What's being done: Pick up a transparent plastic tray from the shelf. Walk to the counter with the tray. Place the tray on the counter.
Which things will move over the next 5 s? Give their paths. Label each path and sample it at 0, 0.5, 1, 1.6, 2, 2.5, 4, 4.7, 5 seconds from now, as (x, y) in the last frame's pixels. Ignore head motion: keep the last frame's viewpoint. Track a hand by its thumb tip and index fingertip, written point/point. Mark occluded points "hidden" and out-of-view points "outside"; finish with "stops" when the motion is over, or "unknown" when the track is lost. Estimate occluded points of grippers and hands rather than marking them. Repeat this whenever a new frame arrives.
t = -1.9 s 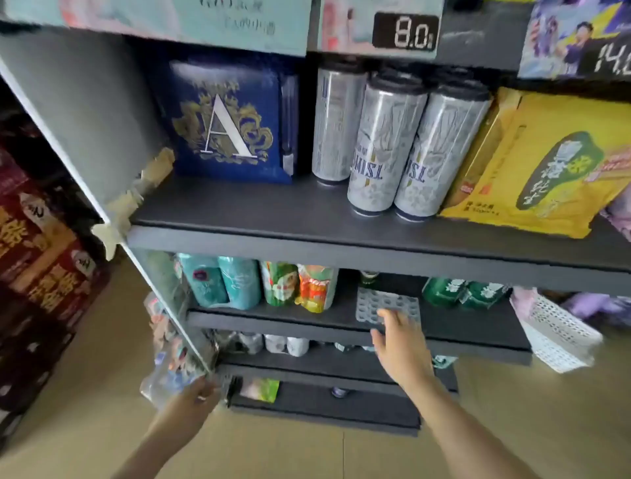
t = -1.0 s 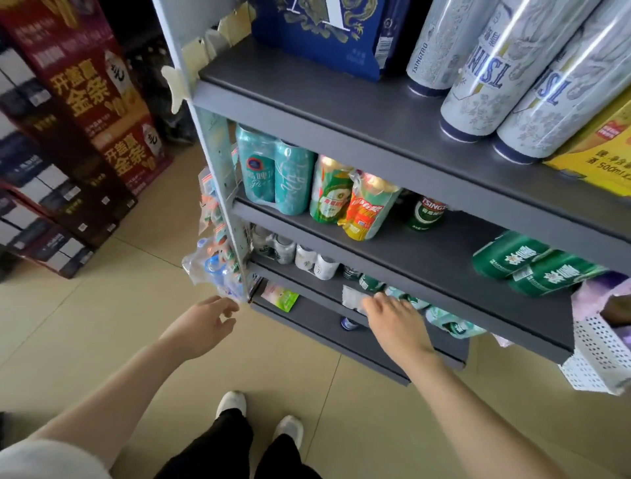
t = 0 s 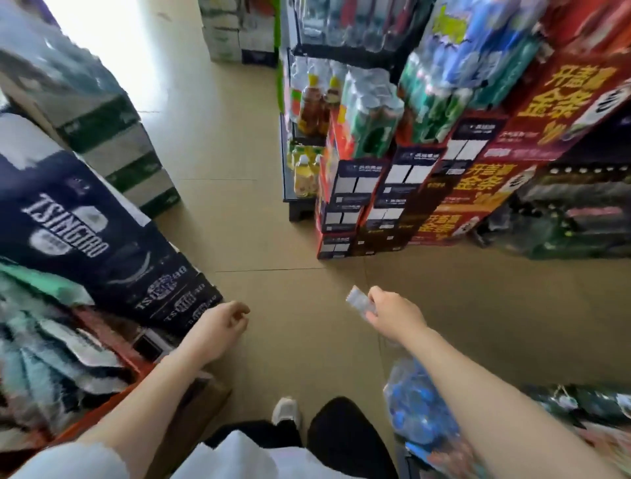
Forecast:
transparent plastic tray with oval holes: (362, 302) (324, 154) (225, 55) outside outside outside outside outside outside
left hand: (245, 317)/(250, 310) (238, 168)/(239, 167) (162, 93)/(163, 95) outside outside outside outside outside outside
right hand: (368, 308)/(374, 306) (323, 152)/(325, 149) (225, 58)/(228, 59) (194, 1)/(196, 0) outside outside outside outside outside

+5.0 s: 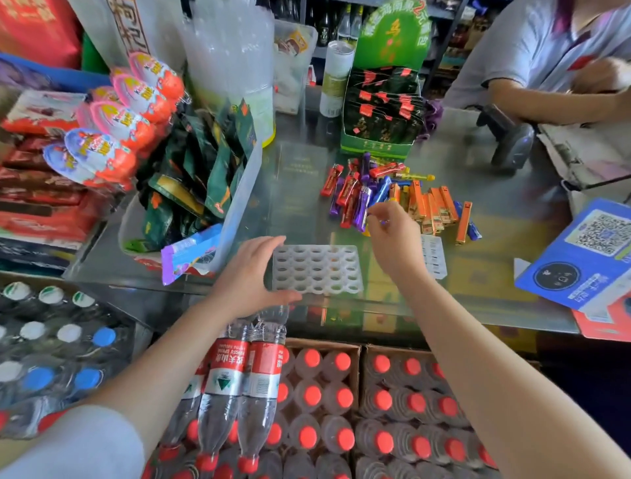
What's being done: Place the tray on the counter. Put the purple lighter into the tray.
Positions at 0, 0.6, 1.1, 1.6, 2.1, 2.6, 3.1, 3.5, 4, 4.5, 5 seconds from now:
transparent plastic tray with oval holes: (317, 270) (318, 265) (317, 266) (311, 270) (316, 275) (320, 260) (322, 258) (323, 261) (326, 261) (324, 258) (326, 255)
purple lighter: (362, 207) (360, 199) (340, 219) (292, 227) (287, 238) (287, 222) stops
purple lighter: hidden hidden hidden (348, 207) (348, 207) (348, 207) (347, 212) (334, 212) (299, 236) (295, 241) (300, 239)
left hand: (302, 294)/(284, 232) (304, 290)/(284, 231) (301, 300)/(283, 233) (300, 292)/(284, 230) (303, 298)/(288, 241) (303, 290)/(274, 235) (303, 287)/(281, 239) (302, 286)/(287, 231) (310, 288)/(288, 241) (309, 284)/(286, 240) (307, 281)/(285, 237)
right hand: (374, 214)/(369, 210) (355, 211)/(366, 213) (333, 227)/(333, 226) (294, 235)/(293, 235) (288, 247)/(291, 241) (356, 205)/(365, 217) (344, 210)/(350, 213) (321, 228)/(326, 227) (296, 248)/(295, 237) (299, 250)/(298, 242) (335, 196)/(339, 205)

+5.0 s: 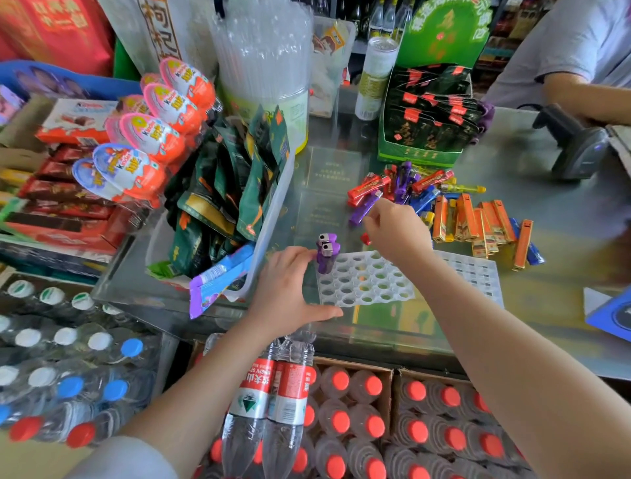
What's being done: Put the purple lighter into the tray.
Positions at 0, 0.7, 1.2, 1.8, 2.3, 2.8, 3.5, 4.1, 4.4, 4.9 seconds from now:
transparent plastic tray with oval holes: (364, 278) (364, 278) (360, 281) (364, 280) (363, 279) (384, 289) (383, 266) (379, 264) (368, 276) (371, 276)
purple lighter: (365, 207) (373, 202) (364, 261) (335, 267) (328, 269) (342, 251) stops
purple lighter: (402, 178) (402, 178) (402, 178) (402, 178) (402, 178) (402, 178) (403, 174) (377, 200) (370, 259) (339, 273)
left hand: (343, 309)/(318, 256) (342, 307)/(320, 255) (345, 313)/(318, 256) (337, 315)/(319, 257) (336, 313)/(318, 256) (352, 315)/(345, 260) (355, 291)/(349, 232) (350, 293)/(344, 234) (342, 306)/(330, 244) (340, 308)/(331, 249)
right hand: (373, 212)/(377, 220) (376, 214)/(383, 199) (347, 266)/(353, 246) (329, 281)/(341, 268) (325, 280)/(332, 273) (425, 237)/(417, 233) (406, 173)/(415, 178) (383, 213)/(381, 211) (358, 277)/(363, 264) (341, 284)/(341, 279)

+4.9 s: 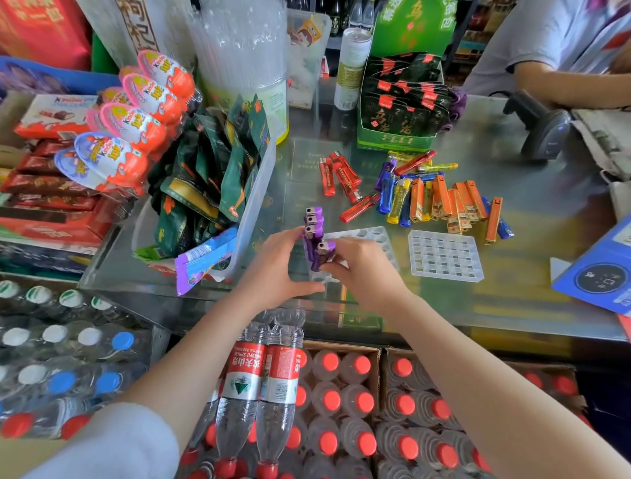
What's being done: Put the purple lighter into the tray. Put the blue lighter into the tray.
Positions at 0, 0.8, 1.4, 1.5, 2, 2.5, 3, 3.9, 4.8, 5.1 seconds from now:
transparent plastic tray with oval holes: (352, 255) (355, 241) (356, 233) (355, 233) (355, 245) (354, 246) (355, 244) (355, 250) (355, 260) (354, 261)
purple lighter: (385, 175) (385, 175) (358, 168) (358, 163) (355, 234) (334, 254) (326, 252) (328, 261) stops
blue lighter: (386, 194) (386, 194) (386, 194) (386, 194) (386, 194) (386, 194) (386, 194) (365, 185) (343, 220) (334, 223)
left hand: (324, 286)/(313, 231) (329, 271)/(320, 217) (332, 259)/(322, 213) (331, 259)/(321, 212) (329, 272)/(322, 221) (327, 275)/(315, 226) (328, 270)/(319, 233) (325, 277)/(322, 231) (320, 289)/(317, 234) (322, 288)/(320, 235)
right hand: (324, 263)/(324, 258) (396, 172)/(388, 174) (372, 176)/(369, 175) (363, 175)/(367, 176) (349, 241)/(350, 242) (331, 258)/(345, 240) (331, 260)/(333, 247) (368, 204)/(373, 207) (325, 240)/(334, 234) (328, 239)/(334, 232)

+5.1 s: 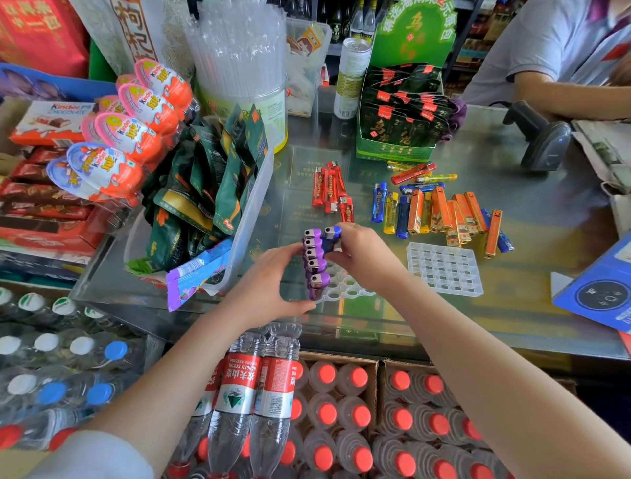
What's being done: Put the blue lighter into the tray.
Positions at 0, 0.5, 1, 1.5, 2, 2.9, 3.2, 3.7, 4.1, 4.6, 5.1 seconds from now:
transparent plastic tray with oval holes: (351, 275) (352, 275) (356, 266) (358, 266) (358, 266) (359, 266) (363, 263) stops
blue lighter: (330, 240) (330, 235) (345, 221) stops
blue lighter: (379, 202) (379, 202) (379, 202) (359, 196) (364, 229) (342, 241) (348, 232) stops
blue lighter: (402, 216) (402, 216) (402, 216) (402, 216) (402, 216) (402, 216) (402, 216) (397, 203) (380, 221) (361, 245) (350, 246)
left hand: (318, 301)/(317, 247) (318, 301)/(317, 246) (323, 292)/(322, 243) (325, 292)/(320, 240) (325, 292)/(319, 242) (327, 289)/(330, 250) (332, 286)/(336, 249) (331, 288)/(330, 239) (332, 286)/(330, 239) (333, 287)/(330, 241) (334, 283)/(332, 250)
right hand: (325, 252)/(331, 244) (325, 254)/(332, 249) (385, 199)/(385, 196) (361, 208)/(363, 208) (349, 246)/(351, 238) (351, 246)/(350, 237) (415, 221)/(407, 217) (407, 219)/(408, 212) (375, 228)/(370, 222) (357, 251)/(356, 243) (346, 252)/(357, 250)

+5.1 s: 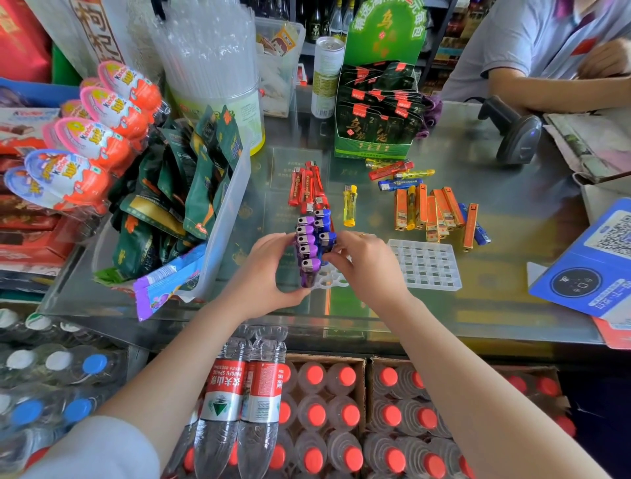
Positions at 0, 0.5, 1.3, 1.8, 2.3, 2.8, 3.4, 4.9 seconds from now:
transparent plastic tray with oval holes: (344, 264) (348, 253) (349, 251) (342, 268) (343, 270) (343, 272) (346, 270) (363, 271)
blue lighter: (399, 184) (399, 184) (355, 209) (357, 196) (344, 256) (324, 267) (337, 265) (337, 265)
blue lighter: (478, 228) (478, 228) (478, 228) (478, 228) (478, 228) (478, 228) (478, 228) (358, 264)
left hand: (315, 284)/(312, 250) (319, 277)/(317, 243) (318, 276)/(319, 241) (307, 299)/(305, 246) (312, 294)/(308, 252) (312, 295)/(311, 253) (314, 295)/(315, 267) (333, 299)/(320, 253)
right hand: (326, 251)/(336, 249) (384, 207)/(371, 206) (352, 208)/(344, 202) (355, 206)/(355, 198) (336, 260)/(346, 258) (320, 272)/(327, 264) (347, 260)/(349, 246) (360, 268)/(363, 255)

